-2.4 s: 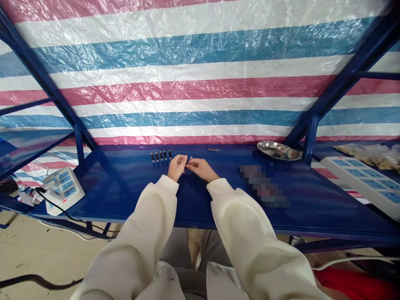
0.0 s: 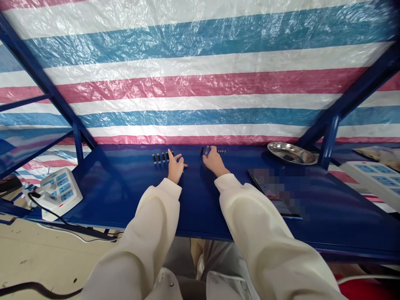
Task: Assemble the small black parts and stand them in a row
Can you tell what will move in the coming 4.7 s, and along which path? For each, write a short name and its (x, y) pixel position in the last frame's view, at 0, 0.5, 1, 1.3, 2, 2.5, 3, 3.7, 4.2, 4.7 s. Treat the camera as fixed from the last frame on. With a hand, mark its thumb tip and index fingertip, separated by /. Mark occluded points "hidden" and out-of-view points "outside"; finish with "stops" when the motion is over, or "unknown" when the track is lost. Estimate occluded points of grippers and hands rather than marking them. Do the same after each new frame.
small black cylindrical part: (173, 156) (178, 159) (192, 159) stops
left hand: (183, 157)/(167, 148) (184, 155)/(183, 155) (191, 154)/(192, 155) (194, 158)/(192, 157) (187, 159)/(190, 162) (191, 159)/(192, 159) (187, 157)/(190, 162) (192, 159)/(191, 157) (191, 159)/(191, 159) (188, 155)/(189, 166)
right hand: (205, 156)/(209, 148) (200, 161)/(201, 156) (198, 154)/(197, 157) (199, 154)/(202, 157) (197, 155)/(199, 157) (200, 154)/(201, 158) (197, 154)/(200, 159) (200, 153)/(202, 157) (199, 153)/(201, 158) (197, 155)/(199, 159)

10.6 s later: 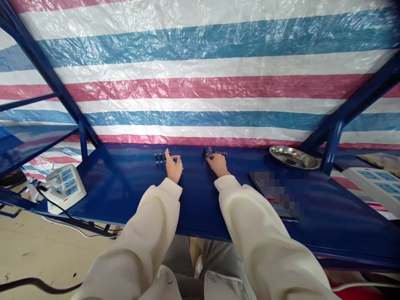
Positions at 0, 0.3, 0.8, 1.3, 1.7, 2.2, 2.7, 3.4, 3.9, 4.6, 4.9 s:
small black cylindrical part: (171, 157) (171, 157) (178, 155) (195, 160) (196, 158) (193, 160) (189, 159) (182, 161) (197, 159) (201, 158) (201, 158)
small silver bolt: hidden hidden hidden hidden hidden hidden (195, 159) (194, 161) (210, 160) stops
right hand: (207, 158)/(208, 158) (210, 158)/(212, 159) (200, 162)/(201, 166) (201, 154)/(200, 159) (201, 155)/(201, 158) (199, 156)/(199, 158) (197, 158)/(198, 157) (194, 165)/(195, 165) (210, 162)/(209, 161) stops

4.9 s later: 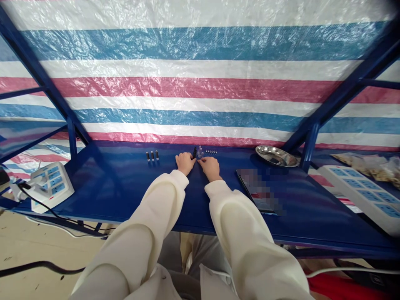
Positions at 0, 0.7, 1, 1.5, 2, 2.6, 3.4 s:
small black cylindrical part: (157, 155) (156, 154) (157, 153) (180, 157) (185, 157) (184, 159) (180, 159)
left hand: (196, 158)/(193, 159) (161, 156)/(155, 148) (161, 156)/(158, 149) (180, 156)/(181, 155) (185, 156)/(185, 157) (181, 154)/(180, 164) (178, 151)/(176, 163)
right hand: (199, 160)/(200, 161) (198, 162)/(199, 166) (197, 162)/(197, 166) (192, 156)/(191, 163) (191, 154)/(192, 165) (189, 155)/(191, 165) (186, 159)/(187, 158)

